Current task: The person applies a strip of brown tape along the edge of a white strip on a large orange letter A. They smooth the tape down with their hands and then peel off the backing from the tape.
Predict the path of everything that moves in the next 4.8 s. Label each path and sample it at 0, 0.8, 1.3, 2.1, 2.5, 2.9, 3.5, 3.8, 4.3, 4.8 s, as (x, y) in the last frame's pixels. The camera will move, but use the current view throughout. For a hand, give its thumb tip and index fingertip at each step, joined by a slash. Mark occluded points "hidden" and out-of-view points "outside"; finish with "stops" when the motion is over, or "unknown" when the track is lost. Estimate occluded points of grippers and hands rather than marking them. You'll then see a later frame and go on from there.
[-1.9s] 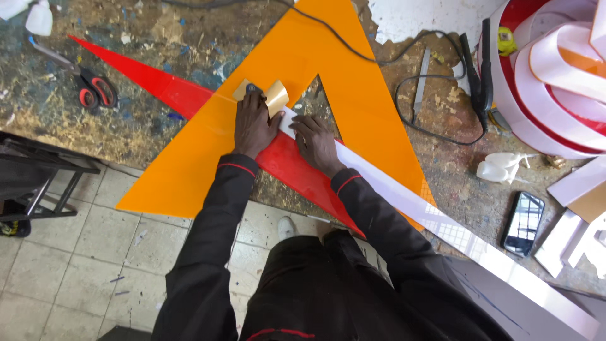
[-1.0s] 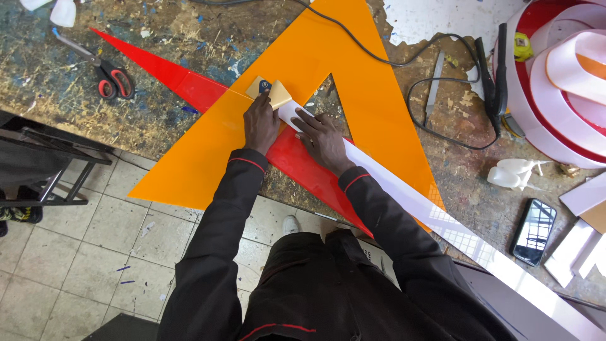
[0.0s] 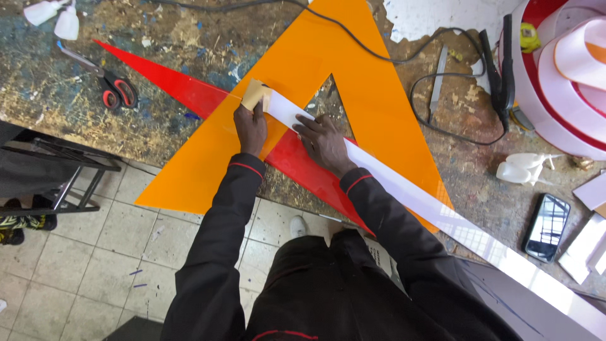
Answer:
long white acrylic strip: (426, 207) (428, 206) (418, 204) (428, 215) (349, 187) (348, 195) (353, 197) (342, 198) (344, 201) (326, 212)
brown backing paper: (256, 95) (250, 93) (244, 97) (283, 82) (340, 127) (374, 135) (381, 183) (361, 186) hidden hidden
left hand: (257, 94)/(263, 90) (253, 89)/(261, 91) (241, 88)/(252, 96) (289, 88)/(295, 79) (343, 143)/(340, 124) (350, 156)/(347, 127) (333, 146)/(334, 137) (330, 148)/(339, 137) (336, 147)/(318, 124) (282, 125)/(231, 101)
right hand: (297, 133)/(289, 126) (297, 129)/(289, 124) (281, 118)/(265, 103) (297, 102)/(289, 82) (336, 127)/(344, 110) (376, 141)/(383, 123) (359, 183)/(373, 179) (351, 182)/(355, 164) (338, 202)/(339, 194) (327, 228)/(327, 224)

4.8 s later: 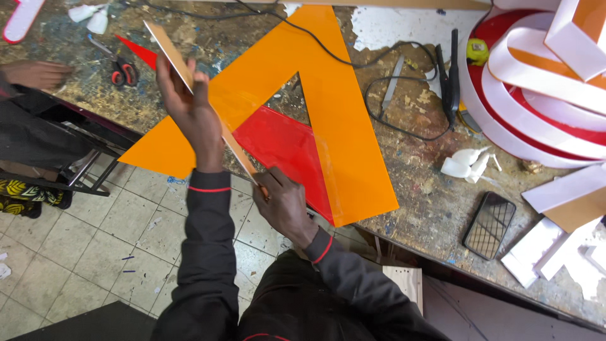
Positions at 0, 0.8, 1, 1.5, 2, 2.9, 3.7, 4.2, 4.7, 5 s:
long white acrylic strip: (241, 159) (238, 151) (241, 137) (300, 147) (338, 154) (299, 161) (319, 166) (319, 166) (302, 174) (281, 164)
brown backing paper: hidden (262, 102) (279, 109) (345, 154) (377, 164) (333, 178) (353, 163) (355, 169) (336, 182) (317, 173)
left hand: (201, 78)/(165, 56) (231, 114)/(259, 108) (249, 123)/(277, 117) (290, 154)/(334, 133) (324, 178)/(353, 142) (283, 183)/(318, 148) (312, 169)/(347, 151) (309, 160)/(348, 155) (304, 145)/(322, 166) (286, 136)/(306, 154)
right hand: (255, 187)/(255, 183) (244, 85)/(243, 79) (264, 90)/(264, 84) (336, 130)/(336, 124) (360, 142)/(360, 140) (320, 154)/(324, 151) (348, 154)/(343, 158) (343, 151)/(340, 148) (328, 162)/(325, 164) (305, 155)/(304, 159)

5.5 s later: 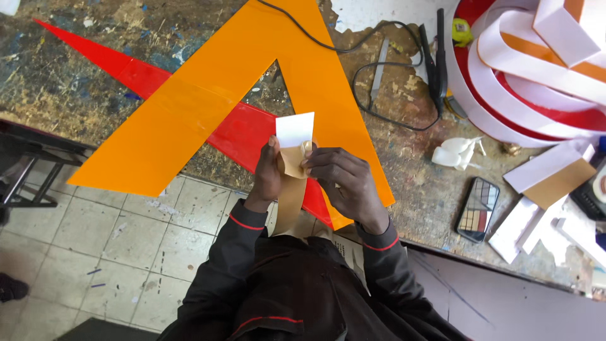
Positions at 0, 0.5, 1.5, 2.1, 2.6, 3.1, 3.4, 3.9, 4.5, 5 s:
long white acrylic strip: (293, 180) (295, 188) (273, 179) (273, 160) (279, 134) (276, 138) (273, 135) (286, 132) (300, 128) (269, 124)
brown backing paper: (301, 159) (306, 173) (274, 169) (306, 191) (281, 158) (287, 175) (288, 180) (298, 187) (303, 173) (288, 180)
left hand: (266, 137)/(300, 148) (275, 158)/(299, 152) (255, 135)/(280, 128) (217, 102)/(255, 101) (240, 55)/(283, 76) (244, 31)/(277, 47) (224, 41)/(264, 52) (288, 152)/(304, 158) (309, 113)/(325, 105) (266, 71)/(274, 50)
right hand: (310, 174)/(306, 178) (311, 164)/(306, 156) (284, 164)/(275, 167) (300, 210)/(297, 170) (297, 164)/(281, 149) (282, 178)/(281, 179) (289, 178)/(289, 175) (299, 183)/(297, 177) (315, 178)/(300, 163) (301, 189)/(289, 182)

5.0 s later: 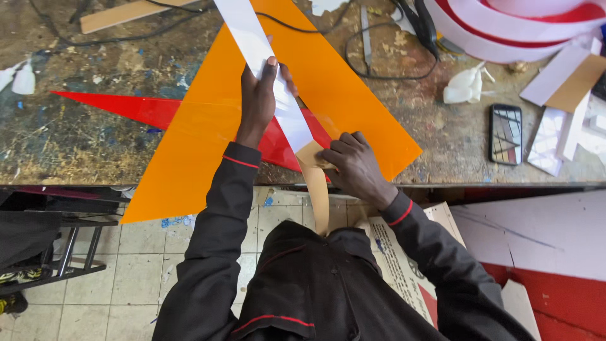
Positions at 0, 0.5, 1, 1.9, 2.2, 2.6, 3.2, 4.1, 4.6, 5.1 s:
long white acrylic strip: (286, 109) (299, 95) (296, 90) (270, 100) (284, 96) (284, 105) (274, 79) (290, 72) (290, 78) (235, 77)
brown backing paper: (317, 158) (349, 148) (334, 144) (307, 151) (315, 146) (342, 151) (313, 141) (327, 126) (359, 119) (343, 124)
left hand: (272, 60)/(272, 41) (318, 99)/(318, 94) (296, 82)/(292, 68) (261, 73)/(256, 63) (304, 130)/(310, 134) (300, 105)/(306, 111) (280, 63)/(288, 65) (304, 62)/(302, 52) (308, 74)/(299, 55) (231, 49)/(231, 37)
right hand: (331, 163)/(319, 159) (346, 151)/(336, 144) (335, 163)/(323, 137) (317, 159)/(308, 156) (311, 152)/(307, 147) (335, 162)/(332, 155) (325, 146)/(311, 139) (337, 132)/(328, 121) (351, 113)/(349, 112) (336, 118)/(342, 110)

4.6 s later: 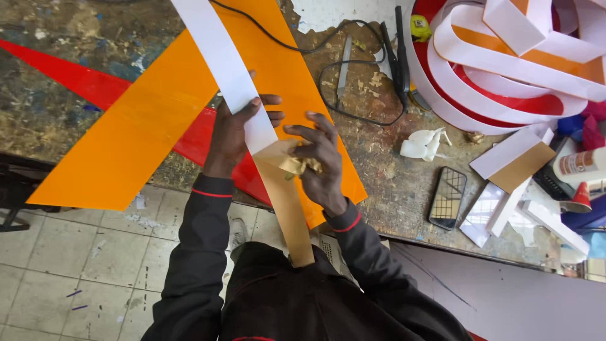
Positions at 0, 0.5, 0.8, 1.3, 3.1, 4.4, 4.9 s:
long white acrylic strip: (241, 99) (184, 81) (201, 102) (176, 69) (83, 65) (99, 53) (102, 58)
brown backing paper: (297, 163) (283, 163) (295, 143) (318, 144) (231, 126) (233, 155) (231, 148)
left hand: (260, 102)/(257, 78) (183, 52)/(188, 38) (247, 130)/(251, 116) (250, 114)/(251, 100) (118, 71)/(120, 56) (161, 100)/(187, 88) (159, 92)/(183, 89)
right hand: (291, 154)/(288, 154) (277, 154)/(283, 148) (300, 133)/(307, 126) (324, 131)/(331, 124) (226, 134)/(229, 121) (217, 149)/(220, 148) (217, 139)/(217, 140)

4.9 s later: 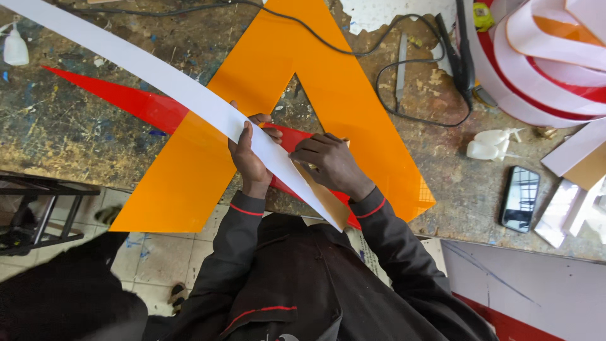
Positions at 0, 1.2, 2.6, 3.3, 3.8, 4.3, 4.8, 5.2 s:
long white acrylic strip: (194, 98) (222, 129) (226, 110) (251, 131) (231, 114) (233, 118) (256, 125) (271, 134)
brown backing paper: (311, 170) (323, 187) (356, 204) (375, 204) (460, 198) (433, 196) (446, 204) (602, 156)
left hand: (247, 125)/(266, 118) (298, 163)/(290, 150) (299, 153)/(290, 144) (304, 158)/(297, 147) (303, 156)/(292, 146) (295, 155)/(288, 148) (302, 153)/(292, 145) (304, 150)/(292, 141)
right hand: (297, 162)/(296, 163) (319, 172)/(313, 169) (361, 218)/(348, 196) (383, 213)/(373, 205) (457, 203)/(462, 197) (437, 196)/(459, 182) (455, 187)/(455, 185) outside/(602, 158)

